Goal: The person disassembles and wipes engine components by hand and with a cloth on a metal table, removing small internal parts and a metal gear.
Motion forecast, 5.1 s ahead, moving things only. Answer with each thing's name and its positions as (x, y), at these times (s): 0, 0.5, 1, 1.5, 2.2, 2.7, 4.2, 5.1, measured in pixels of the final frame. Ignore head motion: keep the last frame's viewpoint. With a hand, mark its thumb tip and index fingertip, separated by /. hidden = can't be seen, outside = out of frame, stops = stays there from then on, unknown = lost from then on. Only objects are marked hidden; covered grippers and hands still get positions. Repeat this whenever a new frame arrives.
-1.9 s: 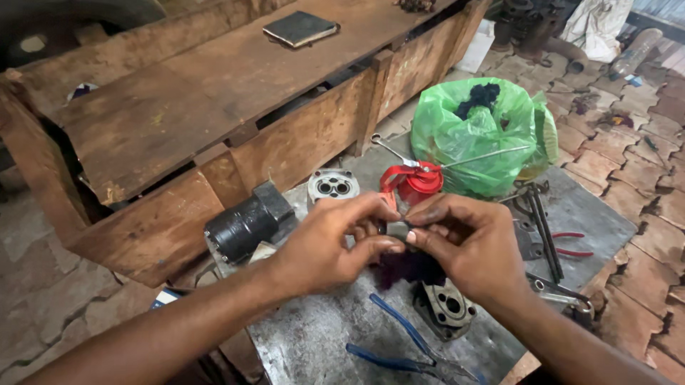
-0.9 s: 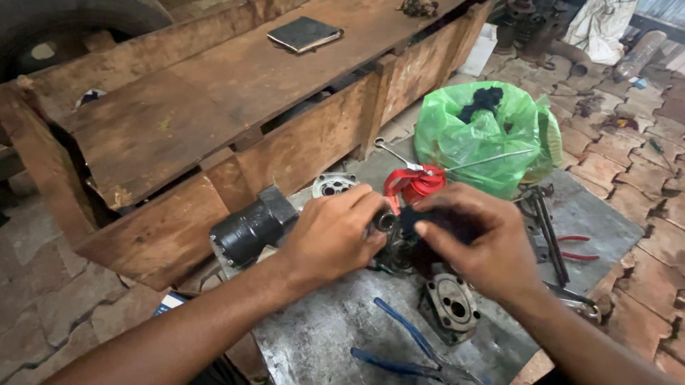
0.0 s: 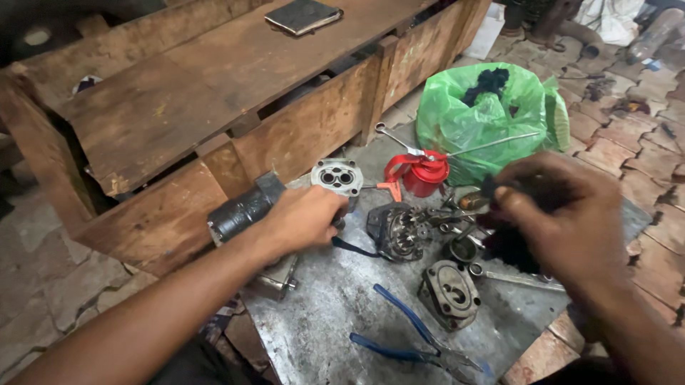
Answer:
maroon and navy rag: (516, 225) (521, 232) (531, 236) (523, 236) (512, 242) (401, 139) (358, 138) (341, 313)
black rubber strip: (355, 248) (355, 248) (365, 252) (372, 138) hidden hidden hidden (374, 171)
left hand: (329, 231)/(334, 217) (320, 233)/(325, 226) (331, 257)/(336, 248) (341, 143)/(343, 133) (422, 207)/(421, 190) (386, 140)/(391, 124) (346, 145)/(345, 123) (389, 230)/(407, 194)
right hand: (504, 198)/(498, 185) (520, 200)/(519, 190) (531, 204)/(527, 193) (519, 197)/(517, 186) (490, 199)/(489, 184) (450, 171)/(449, 153) (433, 244)/(404, 228) (410, 245)/(415, 218)

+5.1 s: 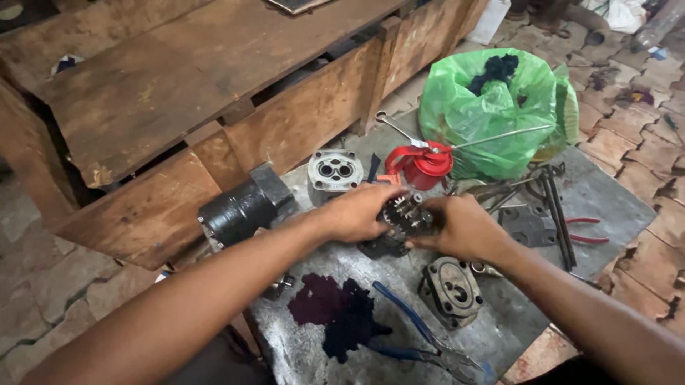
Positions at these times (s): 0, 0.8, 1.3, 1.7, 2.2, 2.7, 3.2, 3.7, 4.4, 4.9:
maroon and navy rag: (338, 312) (338, 312) (338, 312) (338, 312) (338, 312) (322, 313) (408, 243) (390, 232) (535, 203) (498, 239)
metal gear with shaft: (417, 217) (422, 214) (467, 199) (429, 239) (401, 242) (363, 217) (357, 207) (364, 199) (350, 280) (346, 287)
left hand: (389, 228)/(408, 191) (394, 229)/(403, 198) (400, 228)/(422, 149) (417, 294)/(464, 202) (390, 288)/(434, 210) (364, 256)/(379, 186) (359, 248)/(366, 173) (375, 244)/(374, 171) (329, 308)/(352, 262) (315, 307)/(331, 294)
right hand: (411, 245)/(417, 216) (414, 230)/(421, 211) (467, 211)/(459, 202) (438, 251)/(431, 241) (414, 257)/(403, 244) (349, 365)/(320, 335) (429, 255)/(410, 207) (403, 252)/(397, 225) (561, 208)/(558, 179) (569, 92)/(579, 90)

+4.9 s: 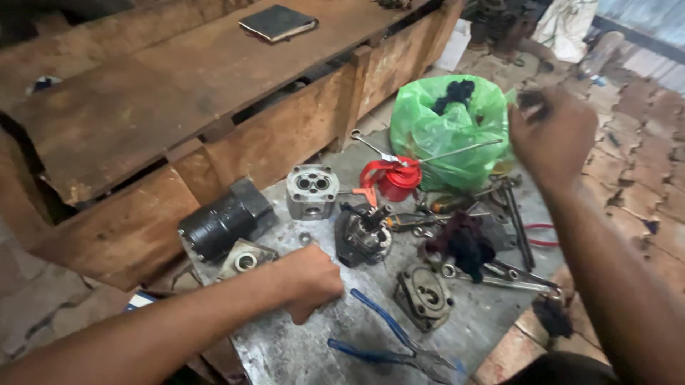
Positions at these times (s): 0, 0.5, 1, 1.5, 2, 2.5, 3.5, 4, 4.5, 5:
metal gear with shaft: (320, 287) (315, 293) (310, 298) stops
navy rag: (455, 95) (448, 90) (516, 77) (540, 81) (559, 89) (549, 98) outside (586, 133) (510, 118) outside
green plastic bag: (452, 132) (452, 132) (452, 132) (452, 132) (468, 136) (432, 119) (469, 135) (458, 120) (448, 134) (470, 132)
left hand: (295, 310)/(310, 297) (298, 317)/(311, 302) (341, 293)/(332, 259) (506, 114)/(496, 85) (478, 69)/(480, 63) (500, 68)/(484, 59) (537, 84)/(521, 92) (532, 118)/(518, 143) (457, 73)/(451, 67) (415, 64)/(415, 55)
right hand: (511, 107)/(520, 105) (455, 71)/(469, 87) (579, 48)/(581, 31) (578, 59)/(577, 44) (560, 89)/(556, 88) (532, 97)/(527, 83) outside (560, 123)/(550, 126) (491, 108)/(490, 135) (670, 124)/(666, 127)

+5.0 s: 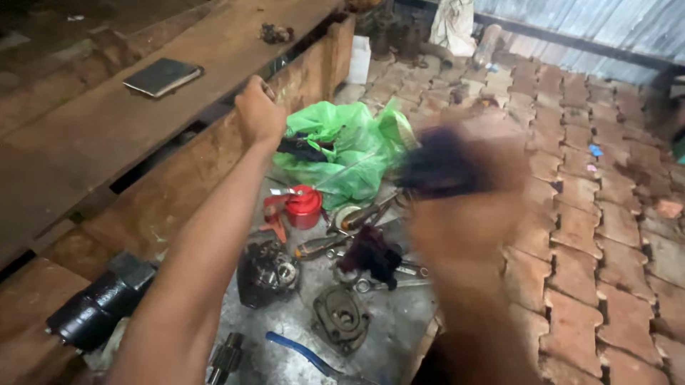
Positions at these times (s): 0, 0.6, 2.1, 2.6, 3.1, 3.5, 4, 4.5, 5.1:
navy rag: (441, 164) hidden (140, 225) (164, 139) (136, 181) (175, 224) (223, 189) (143, 209) (155, 282)
green plastic bag: (345, 150) (320, 146) stops
left hand: (273, 98)/(270, 90) (302, 82)/(279, 64) (108, 169)/(199, 148) (147, 168)/(179, 143) (111, 152)/(152, 173) (152, 181)/(196, 201) (134, 201)/(246, 195) (90, 166)/(160, 131) (237, 254)/(249, 207)
right hand: (418, 141)/(418, 144) (563, 134)/(580, 119) (119, 253)/(134, 240) (187, 190)/(159, 157) (184, 227)/(143, 170) (194, 272)/(162, 233) (217, 167)/(245, 195) (164, 263)/(131, 241) (165, 278)/(124, 269)

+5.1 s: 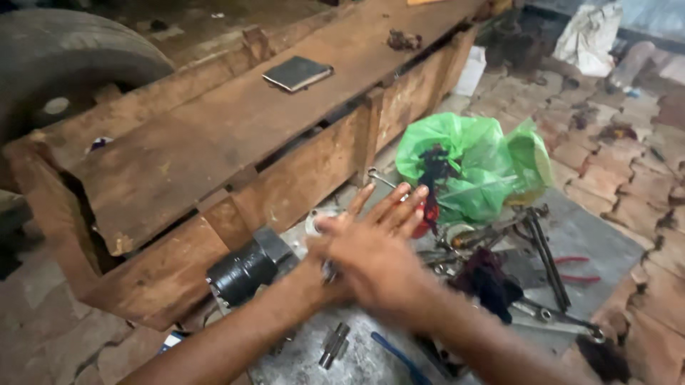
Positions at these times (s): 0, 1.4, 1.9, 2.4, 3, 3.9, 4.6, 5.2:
metal gear with shaft: (334, 345) (334, 345) (344, 318) (355, 287) (366, 289) (392, 293) (368, 224) (360, 228)
navy rag: (330, 267) (413, 185) (484, 184) (520, 183) (392, 226) (439, 261) (413, 200) (362, 211)
left hand: (395, 256)/(419, 214) (382, 287)/(393, 248) (314, 355)/(335, 327) (349, 318)/(359, 256) (367, 258)/(368, 211) (386, 323)/(410, 250) (373, 251)/(370, 191) (374, 243)/(364, 199)
right hand: (339, 266)/(313, 250) (422, 171)/(414, 150) (461, 181)/(491, 156) (520, 199)/(517, 163) (388, 252)/(400, 234) (428, 272)/(419, 254) (398, 203)/(393, 193) (363, 213)/(372, 206)

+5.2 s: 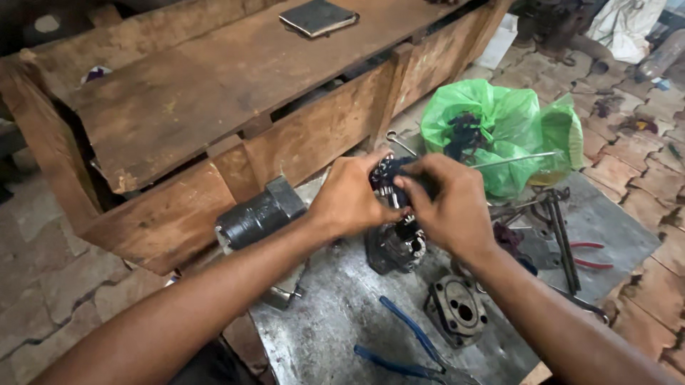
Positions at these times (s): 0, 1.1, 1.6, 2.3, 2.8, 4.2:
metal gear with shaft: (392, 192) (402, 203) (421, 203) (411, 158) (407, 206) (420, 171)
navy rag: (398, 174) (421, 182) (465, 137) (473, 141) (428, 229) (472, 158)
left hand: (407, 209)/(400, 161) (412, 230)/(403, 186) (418, 245)/(433, 172) (375, 132)/(422, 130) (342, 190)/(408, 177) (432, 214)/(419, 138)
right hand: (399, 176)/(409, 170) (407, 183)/(419, 179) (470, 135)/(478, 131) (464, 155)/(472, 131) (429, 231)/(435, 207) (461, 165)/(464, 150)

